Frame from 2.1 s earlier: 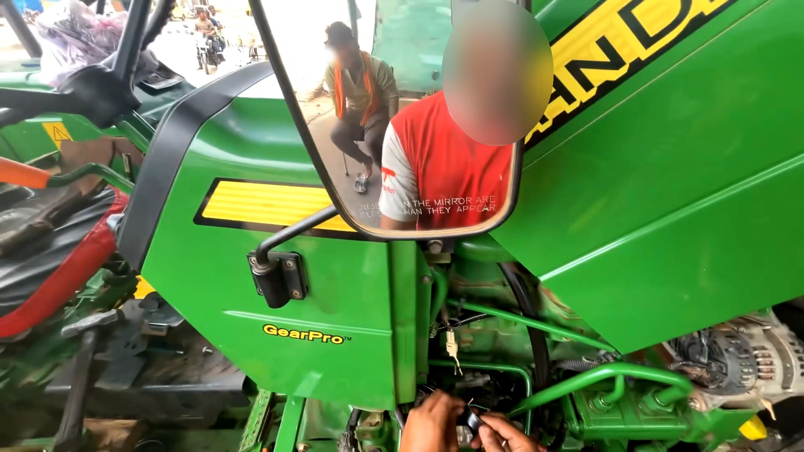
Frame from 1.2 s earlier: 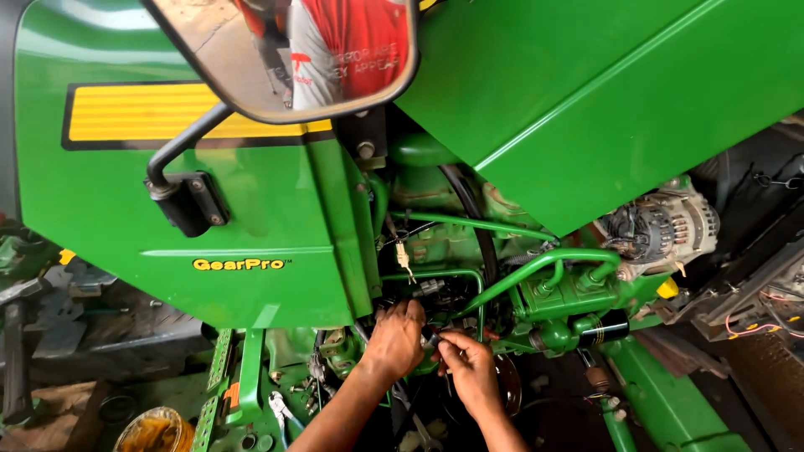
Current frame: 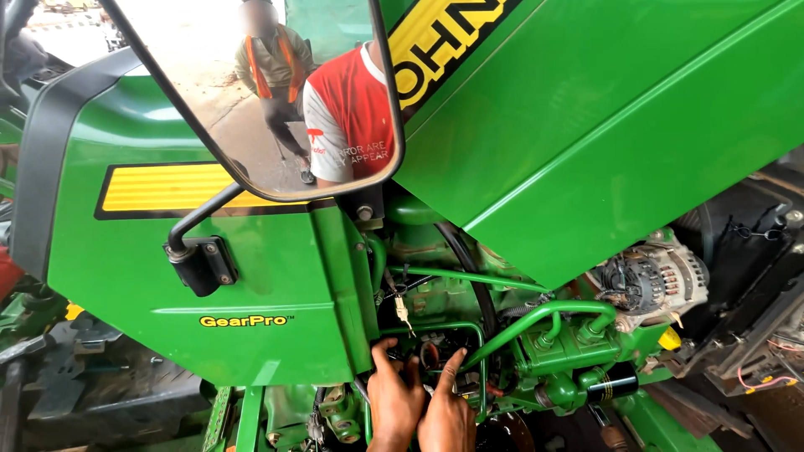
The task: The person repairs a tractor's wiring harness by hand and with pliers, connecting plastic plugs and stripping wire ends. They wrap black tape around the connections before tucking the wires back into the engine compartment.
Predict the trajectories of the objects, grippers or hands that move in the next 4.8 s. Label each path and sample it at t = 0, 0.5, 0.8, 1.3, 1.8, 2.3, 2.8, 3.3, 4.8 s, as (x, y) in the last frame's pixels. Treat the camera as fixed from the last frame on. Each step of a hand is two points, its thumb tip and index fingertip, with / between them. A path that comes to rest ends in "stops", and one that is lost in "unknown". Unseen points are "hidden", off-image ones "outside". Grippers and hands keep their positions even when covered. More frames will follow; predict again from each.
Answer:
roll of black electrical tape: (431, 358) (406, 361) (424, 367) (409, 371) (425, 391) (424, 397) (424, 396) (400, 357) (433, 365)
black wiring harness: (415, 370) (425, 373) (416, 384) (424, 385) (419, 381) (416, 387) (410, 378) (431, 378) (414, 376)
left hand: (412, 360)/(391, 342) (414, 373)/(390, 346) (401, 402)/(403, 346) (415, 405)/(418, 364) (406, 398)/(416, 374) (408, 396)/(416, 387) (404, 396)/(413, 372) (408, 358)/(398, 334) (417, 390)/(416, 386)
right hand: (429, 393)/(469, 346) (427, 382)/(451, 332) (421, 384)/(439, 350) (440, 403)/(432, 352) (431, 406)/(442, 381) (429, 411)/(441, 397) (436, 391)/(449, 382) (434, 393)/(476, 354) (444, 357)/(446, 351)

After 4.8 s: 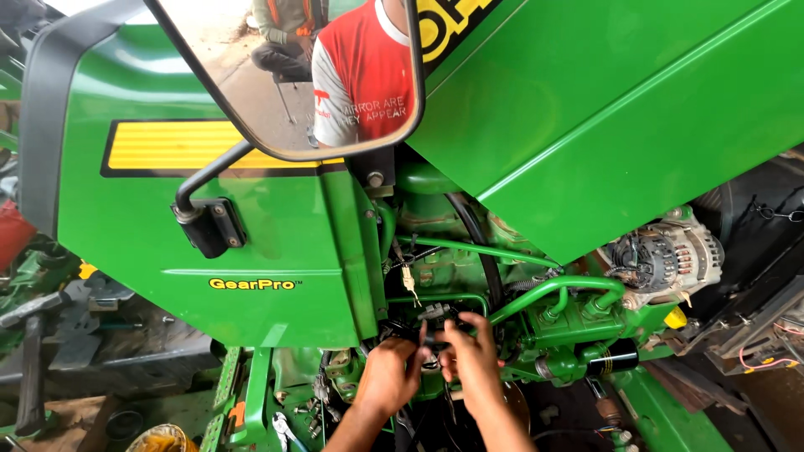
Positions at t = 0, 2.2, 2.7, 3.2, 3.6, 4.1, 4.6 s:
roll of black electrical tape: (438, 338) (429, 338) (426, 335) (417, 321) (411, 328) (423, 338) (433, 348)
black wiring harness: (420, 348) (444, 343) (447, 339) (436, 333) (433, 330) (429, 344) (424, 337)
left hand: (423, 361)/(421, 357) (437, 355)/(425, 342) (439, 345)/(423, 338) (435, 334)/(423, 316) (429, 334)/(418, 334) (422, 350)/(422, 337) (424, 344)/(425, 337)

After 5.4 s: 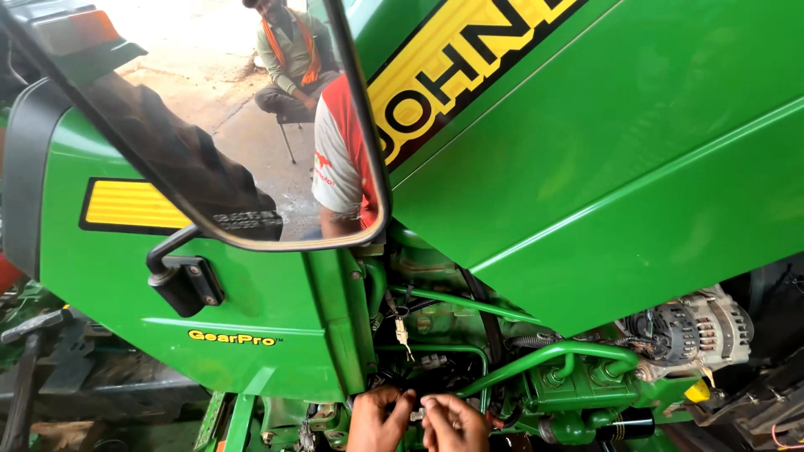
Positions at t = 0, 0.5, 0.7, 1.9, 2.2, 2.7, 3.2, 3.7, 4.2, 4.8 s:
roll of black electrical tape: (423, 407) (422, 404) (422, 405) (429, 431) (431, 432) (423, 395) (424, 380) (421, 416) (423, 422) (419, 424)
black wiring harness: (417, 404) (412, 396) (408, 403) (421, 406) (424, 408) (426, 420) (425, 406) (423, 398) (418, 406) (416, 401)
left hand: (416, 399)/(406, 408) (411, 406)/(407, 407) (409, 424)/(415, 403) (417, 429)/(419, 428) (407, 431)/(417, 422) (421, 430)/(413, 400) (418, 405)/(405, 414) (415, 407)/(407, 410) (399, 437)/(410, 422) (411, 404)/(398, 416)
right hand: (429, 402)/(422, 398) (429, 416)/(430, 412) (423, 413)/(424, 414) (428, 445)/outside (438, 445)/(439, 445) (447, 396)/(438, 387) (435, 411)/(444, 382) (420, 417)/(466, 375) (419, 438)/(461, 390) (434, 408)/(452, 385)

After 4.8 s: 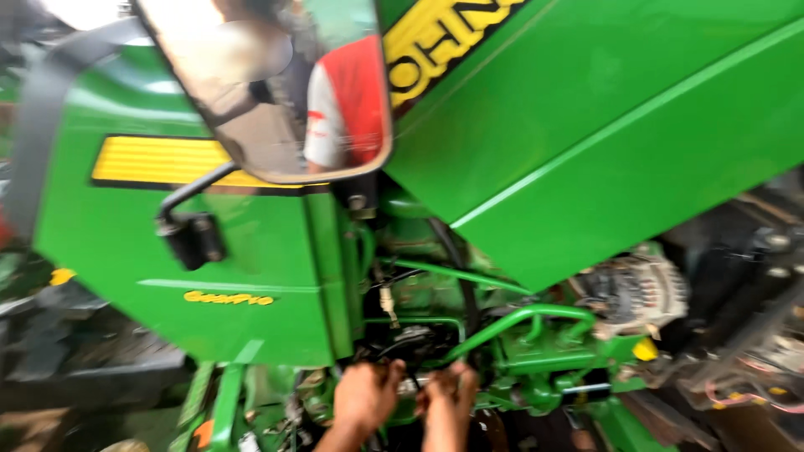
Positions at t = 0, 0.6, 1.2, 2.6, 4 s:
roll of black electrical tape: (412, 387) (408, 389) hidden (417, 370) (383, 369)
left hand: (405, 365)/(393, 378) (395, 399)/(399, 394) (398, 401)/(406, 367) (406, 368)/(398, 356) (397, 382)/(377, 345)
right hand: (426, 371)/(442, 353) (408, 397)/(449, 354) (402, 407)/(431, 357) (418, 386)/(415, 360) (408, 373)/(408, 373)

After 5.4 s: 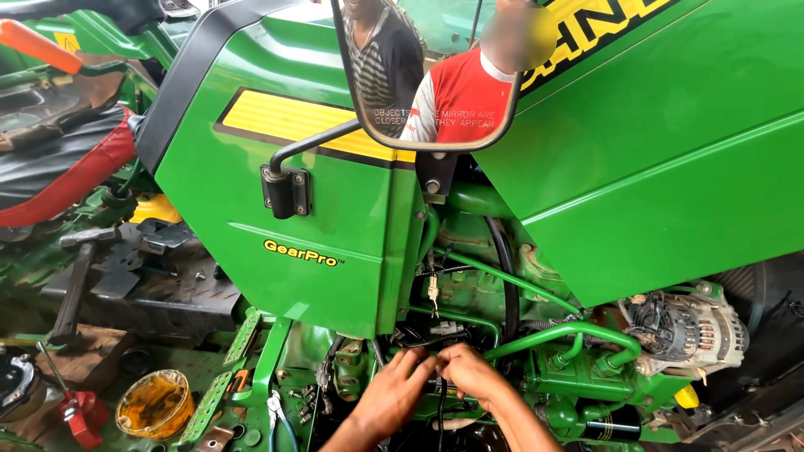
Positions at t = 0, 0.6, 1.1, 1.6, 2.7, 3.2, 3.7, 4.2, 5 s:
roll of black electrical tape: hidden hidden (410, 351) (456, 376) (425, 385) hidden hidden hidden hidden
black wiring harness: (437, 363) (443, 367) (428, 367) (446, 360) (432, 364) (448, 362) (438, 351) (438, 351) (439, 345)
left hand: (418, 398)/(434, 351) (429, 393)/(436, 369) (422, 365)/(409, 332) (439, 364)/(435, 360) (421, 371)/(420, 369) (433, 364)/(428, 367) outside outside/(276, 442) outside/(448, 433)
right hand: (440, 367)/(437, 371) (448, 376)/(455, 383) (435, 367)/(432, 375) (449, 391)/(451, 387) (426, 371)/(422, 373) unknown

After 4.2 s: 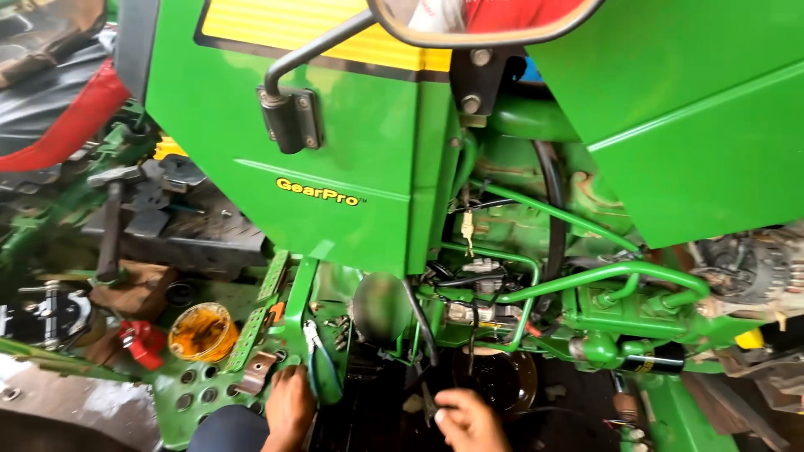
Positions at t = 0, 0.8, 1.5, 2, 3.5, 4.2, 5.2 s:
black wiring harness: (472, 298) (471, 286) (469, 277) (463, 284) (458, 277) (454, 277) (459, 289)
left hand: (304, 384)/(308, 372) (476, 393)/(478, 370) (432, 292)/(436, 275) (432, 333)/(440, 316) (471, 278)/(470, 277) (469, 281)/(468, 279) (470, 296)/(464, 278)
right hand: (437, 418)/(439, 399) (492, 280)/(497, 276) (488, 279)/(481, 269) (467, 294)/(474, 293) (458, 267)/(457, 266) (465, 272)/(465, 271) (454, 274)/(460, 277)

